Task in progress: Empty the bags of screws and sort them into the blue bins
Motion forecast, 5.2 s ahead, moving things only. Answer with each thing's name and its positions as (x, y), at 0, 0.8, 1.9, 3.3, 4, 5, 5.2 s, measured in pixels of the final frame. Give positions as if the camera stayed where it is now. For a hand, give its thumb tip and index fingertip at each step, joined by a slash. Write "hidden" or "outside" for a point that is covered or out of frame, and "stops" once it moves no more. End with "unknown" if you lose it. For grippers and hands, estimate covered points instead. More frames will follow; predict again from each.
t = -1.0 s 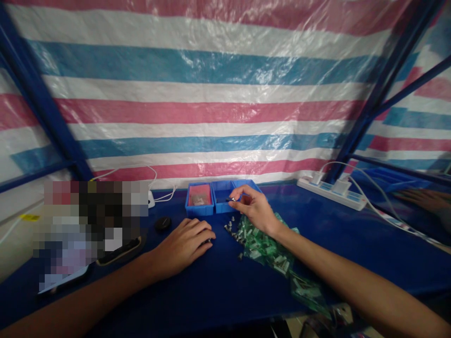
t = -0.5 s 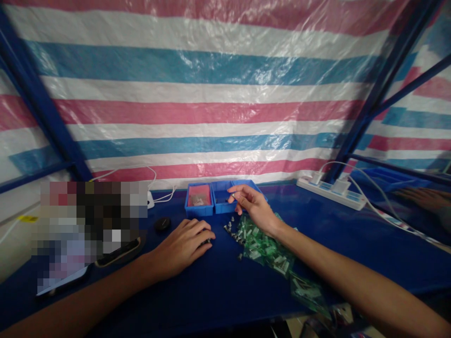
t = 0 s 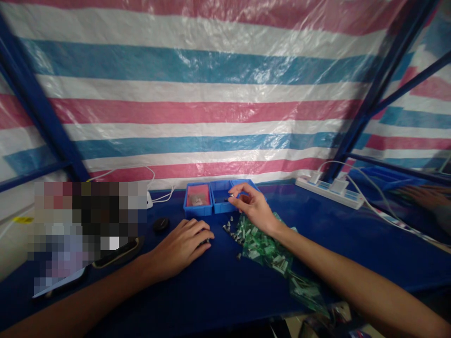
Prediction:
right hand: (229, 198)/(231, 194) (234, 196)/(234, 198) (227, 222)/(228, 224) (234, 197)/(225, 196) (236, 190)/(234, 185) (231, 201)/(228, 199) (232, 195)/(228, 191)

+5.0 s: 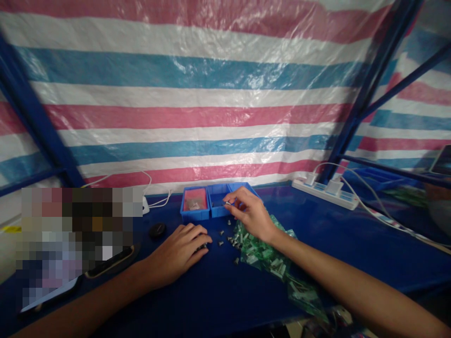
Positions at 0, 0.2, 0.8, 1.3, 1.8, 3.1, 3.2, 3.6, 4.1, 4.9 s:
small silver screw: hidden hidden hidden hidden hidden hidden hidden hidden (223, 217) (227, 199)
right hand: (227, 205)/(224, 203) (228, 199)/(224, 195) (228, 204)/(225, 202) (230, 199)/(229, 197) (235, 203)/(229, 203) (227, 224)/(226, 225) (228, 225)/(226, 226) (228, 225)/(225, 227) (227, 222)/(224, 224) (228, 197)/(230, 202)

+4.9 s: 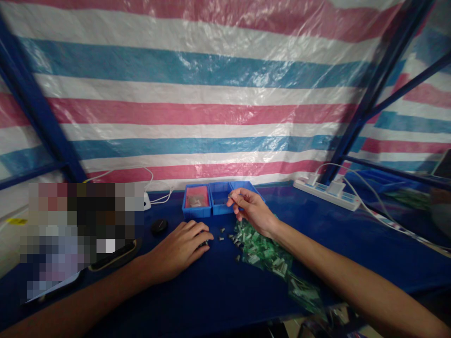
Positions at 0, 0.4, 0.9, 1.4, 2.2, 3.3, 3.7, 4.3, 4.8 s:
right hand: (231, 194)/(232, 199) (234, 191)/(234, 200) (228, 204)/(228, 194) (226, 206)/(223, 204) (227, 203)/(227, 200) (227, 201)/(229, 207) (234, 199)/(231, 199) (233, 202)/(230, 204) (226, 210)/(223, 209)

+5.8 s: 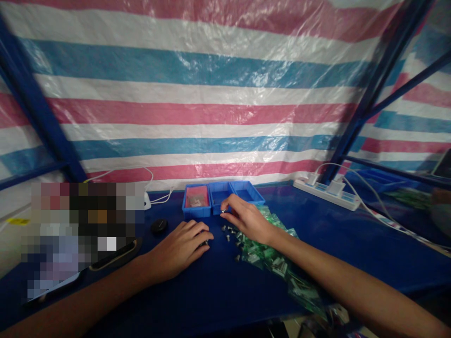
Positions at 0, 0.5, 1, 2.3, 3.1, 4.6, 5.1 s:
small silver screw: (223, 213) (229, 199) (228, 196) hidden hidden hidden hidden
small silver screw: (224, 228) (224, 228) (224, 228) (224, 228) hidden (227, 202) (224, 208)
right hand: (222, 215)/(222, 212) (231, 195)/(225, 199) (227, 199)/(227, 193) (235, 203)/(230, 202) (225, 230)/(225, 227) (226, 201)/(229, 204) (223, 213)/(222, 207)

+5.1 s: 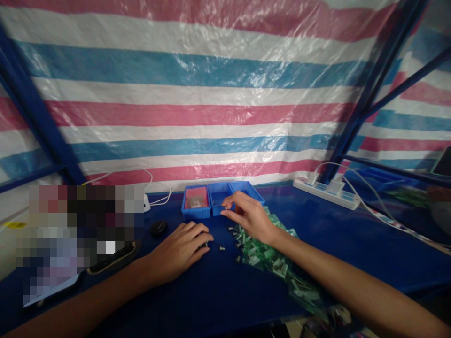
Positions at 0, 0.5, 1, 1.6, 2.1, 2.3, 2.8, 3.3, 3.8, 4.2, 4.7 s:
right hand: (223, 214)/(222, 208) (227, 202)/(225, 199) (228, 198)/(225, 203) (227, 199)/(223, 198) (223, 206)/(230, 201) (223, 207)/(230, 202) (225, 204)/(221, 201) (224, 204)/(222, 202) (236, 200)/(233, 202) (233, 205)/(233, 200) (232, 206)/(233, 201)

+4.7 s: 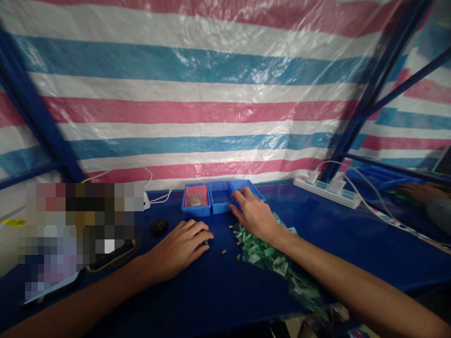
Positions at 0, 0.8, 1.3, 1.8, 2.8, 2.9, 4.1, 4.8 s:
small silver screw: (230, 226) (223, 222) (218, 218) (218, 215) (219, 214) (219, 212) (221, 214) (226, 213)
right hand: (233, 204)/(233, 199) (223, 229)/(226, 229) (221, 220)/(216, 220) (222, 217)/(215, 216) (224, 215)/(213, 214) (223, 214)/(214, 212) (222, 216)/(215, 211) (222, 206)/(217, 208)

